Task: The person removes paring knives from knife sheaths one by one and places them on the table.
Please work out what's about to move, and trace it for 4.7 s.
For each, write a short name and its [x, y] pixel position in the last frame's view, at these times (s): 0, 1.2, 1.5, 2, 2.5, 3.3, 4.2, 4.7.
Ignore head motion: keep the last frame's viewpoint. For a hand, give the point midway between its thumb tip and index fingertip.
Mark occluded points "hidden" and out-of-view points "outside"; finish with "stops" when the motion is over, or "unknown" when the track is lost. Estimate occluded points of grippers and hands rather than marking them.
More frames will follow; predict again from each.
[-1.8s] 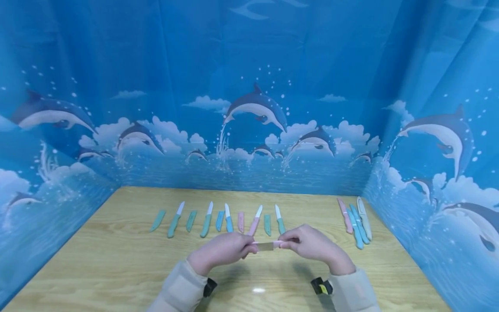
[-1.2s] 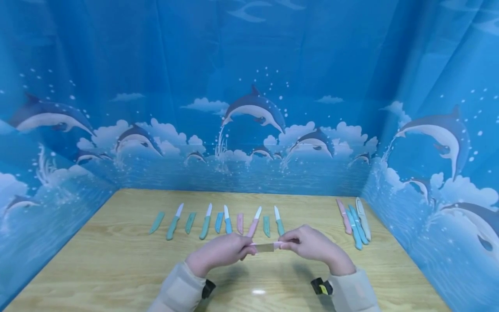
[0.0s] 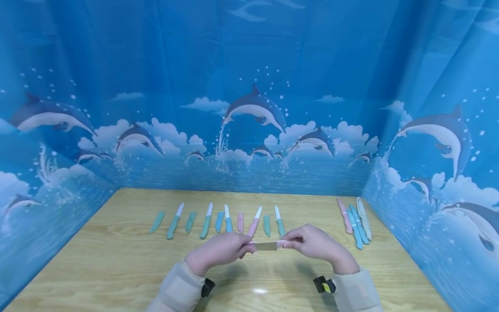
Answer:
pink knife with steel blade: [278, 245] [289, 242] [289, 240] [304, 214] [312, 205] [310, 220] [311, 230] [311, 230]
pink slotted sheath: [248, 247] [246, 244] [244, 241] [244, 234] [270, 224] [297, 229] [299, 236] [299, 236]
left hand: [253, 253] [250, 250] [249, 249] [248, 243] [278, 226] [296, 219] stops
right hand: [280, 247] [290, 243] [293, 240] [306, 217] [315, 213] [312, 227] [318, 236] [317, 238]

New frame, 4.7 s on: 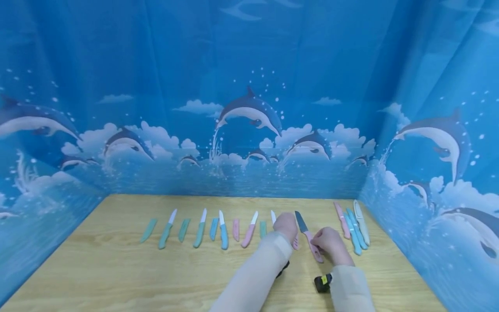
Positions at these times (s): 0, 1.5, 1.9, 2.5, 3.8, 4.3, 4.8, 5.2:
pink knife with white blade: [344, 224] [342, 220] [335, 223] hidden [259, 262] [257, 265] stops
plain pink sheath: [338, 210] [338, 210] [327, 212] hidden [245, 262] [243, 269] stops
left hand: [291, 227] [290, 226] [292, 226] [285, 208] [249, 259] [244, 273] [244, 276] [246, 278]
right hand: [314, 244] [338, 224] [340, 233] unknown

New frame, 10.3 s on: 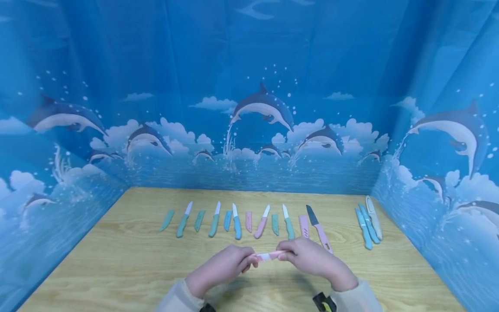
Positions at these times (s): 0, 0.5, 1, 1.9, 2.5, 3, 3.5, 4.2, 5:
pink knife with white blade: [274, 256] [274, 255] [275, 255] [276, 255] [280, 254] [280, 253] [281, 253] [286, 249] [234, 244]
plain pink sheath: [255, 258] [254, 258] [255, 258] [254, 258] [252, 257] [252, 257] [251, 257] [247, 252] [179, 247]
left hand: [257, 264] [257, 264] [257, 264] [256, 264] [255, 262] [255, 263] [255, 263] [246, 257] [183, 244]
right hand: [275, 258] [276, 258] [277, 258] [277, 258] [280, 256] [281, 256] [282, 256] [288, 250] [230, 249]

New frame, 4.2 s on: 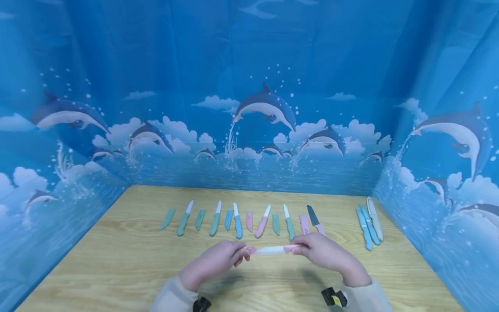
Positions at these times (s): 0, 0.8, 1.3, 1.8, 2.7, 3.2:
pink knife with white blade: [287, 249] [235, 244] [194, 261] stops
plain pink sheath: [248, 251] [181, 246] [170, 258] stops
left hand: [247, 256] [185, 243] [169, 253] stops
right hand: [289, 250] [232, 248] [192, 268] [188, 269] [190, 267] [256, 221]

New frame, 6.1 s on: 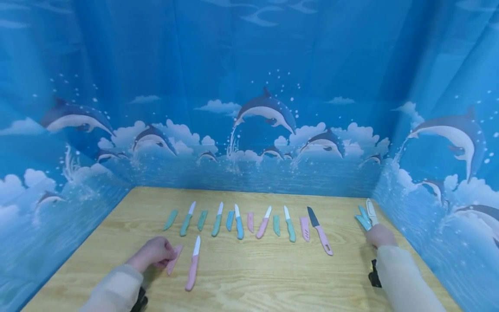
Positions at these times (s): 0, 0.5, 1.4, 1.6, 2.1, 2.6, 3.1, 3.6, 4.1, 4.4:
blue sheathed paring knife: hidden [343, 217] [275, 238] [269, 242] [265, 250] [265, 253] stops
left hand: [171, 256] [172, 244] [253, 228] [258, 234] [262, 251] [259, 260] stops

